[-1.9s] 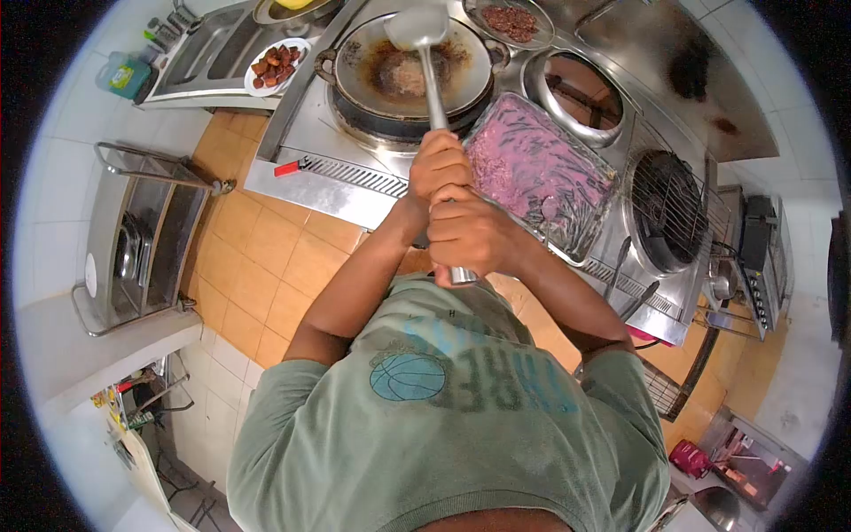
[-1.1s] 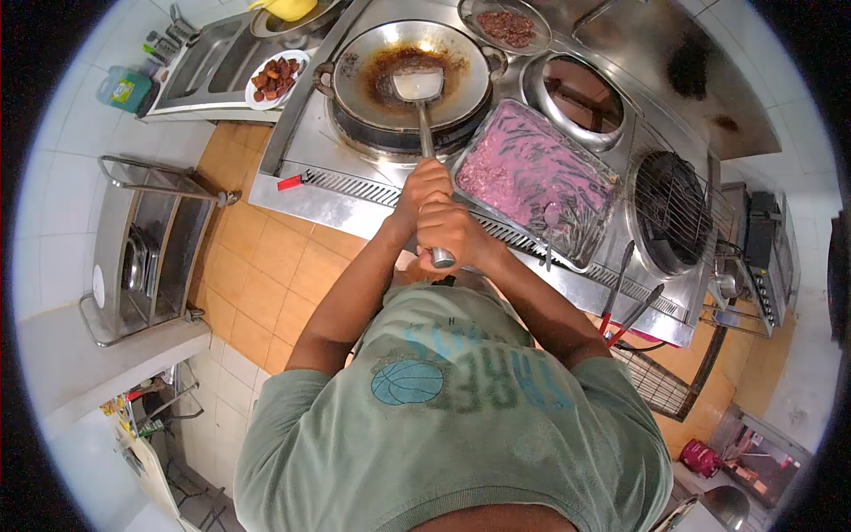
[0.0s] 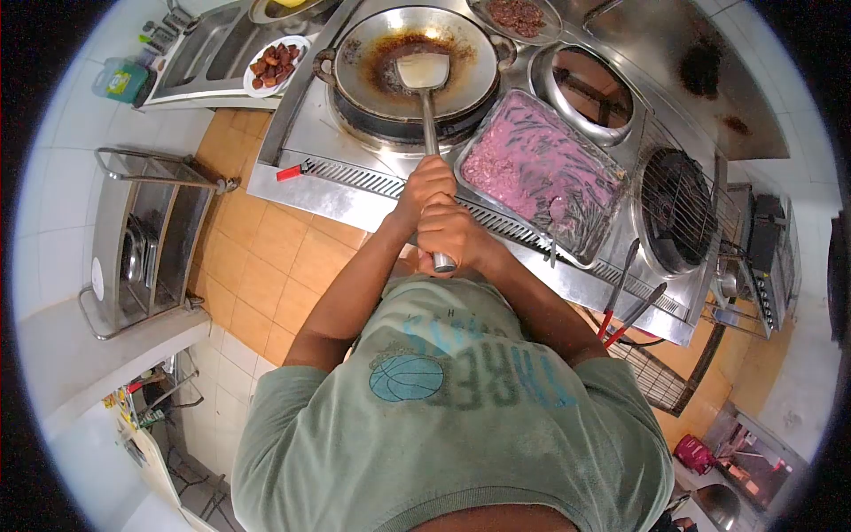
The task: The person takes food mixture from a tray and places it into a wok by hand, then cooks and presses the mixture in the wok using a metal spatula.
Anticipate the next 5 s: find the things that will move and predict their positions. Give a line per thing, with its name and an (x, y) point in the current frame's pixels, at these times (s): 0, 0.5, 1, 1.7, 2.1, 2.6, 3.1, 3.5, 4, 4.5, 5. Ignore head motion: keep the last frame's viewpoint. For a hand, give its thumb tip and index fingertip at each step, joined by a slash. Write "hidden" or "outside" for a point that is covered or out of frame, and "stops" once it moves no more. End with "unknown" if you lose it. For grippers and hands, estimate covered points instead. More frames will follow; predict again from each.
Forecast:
long metal spatula: (431, 142) (431, 143) (432, 142) (460, 95) (467, 70) (461, 61) (455, 119) (472, 131) (515, 110) stops
left hand: (458, 202)/(444, 196) (459, 203)/(444, 196) (460, 201)/(446, 196) (506, 180)/(491, 168) (530, 174)/(513, 159) (531, 171)/(514, 154) (505, 185)/(491, 173) (522, 189)/(511, 176) (469, 181)/(484, 158) (381, 193)/(381, 186) (382, 199)/(384, 195)
right hand: (426, 251)/(440, 248) (428, 250)/(440, 250) (428, 251)/(441, 250) (452, 282)/(475, 262) (472, 305)/(492, 272) (483, 305)/(487, 278) (473, 256)/(458, 226) (527, 208)/(514, 187) (557, 199)/(557, 171) (564, 188)/(564, 158) (565, 195)/(566, 166)

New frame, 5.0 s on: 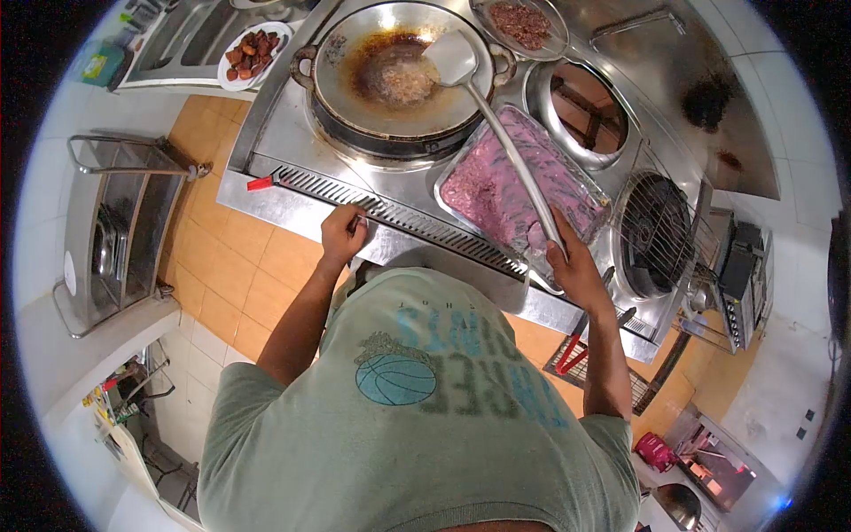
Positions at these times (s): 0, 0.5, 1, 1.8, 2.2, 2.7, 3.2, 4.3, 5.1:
long metal spatula: (507, 144) (512, 158) (507, 147) (483, 131) (544, 122) (536, 120) (473, 138) (454, 141) (430, 166)
minced meat patty: (407, 82) (386, 93) (369, 87) (359, 83) (389, 89) (390, 74) (394, 61) (382, 78) (377, 90)
right hand: (549, 243)/(554, 209) (587, 246)/(576, 213) (591, 210)/(571, 186) (565, 210)/(549, 178) (626, 200)/(610, 169) (641, 169)/(614, 152) (550, 219)/(536, 195) (507, 249)/(513, 220) (476, 294)/(483, 259)

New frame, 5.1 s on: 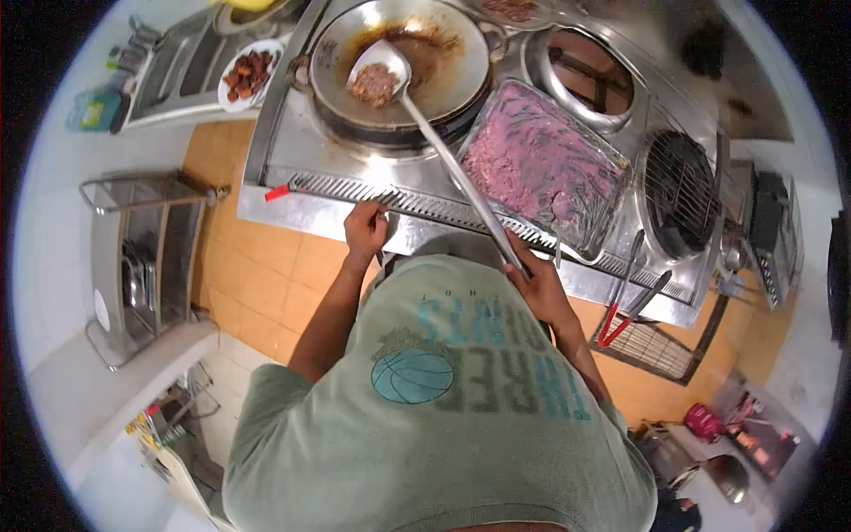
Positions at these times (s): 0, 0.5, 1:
long metal spatula: (440, 148) (450, 154) (454, 176)
left hand: (379, 215)/(381, 212) (480, 197)/(494, 203) (477, 213)/(478, 221)
right hand: (505, 270)/(508, 234) (508, 267)/(508, 228) (604, 307)/(653, 308)

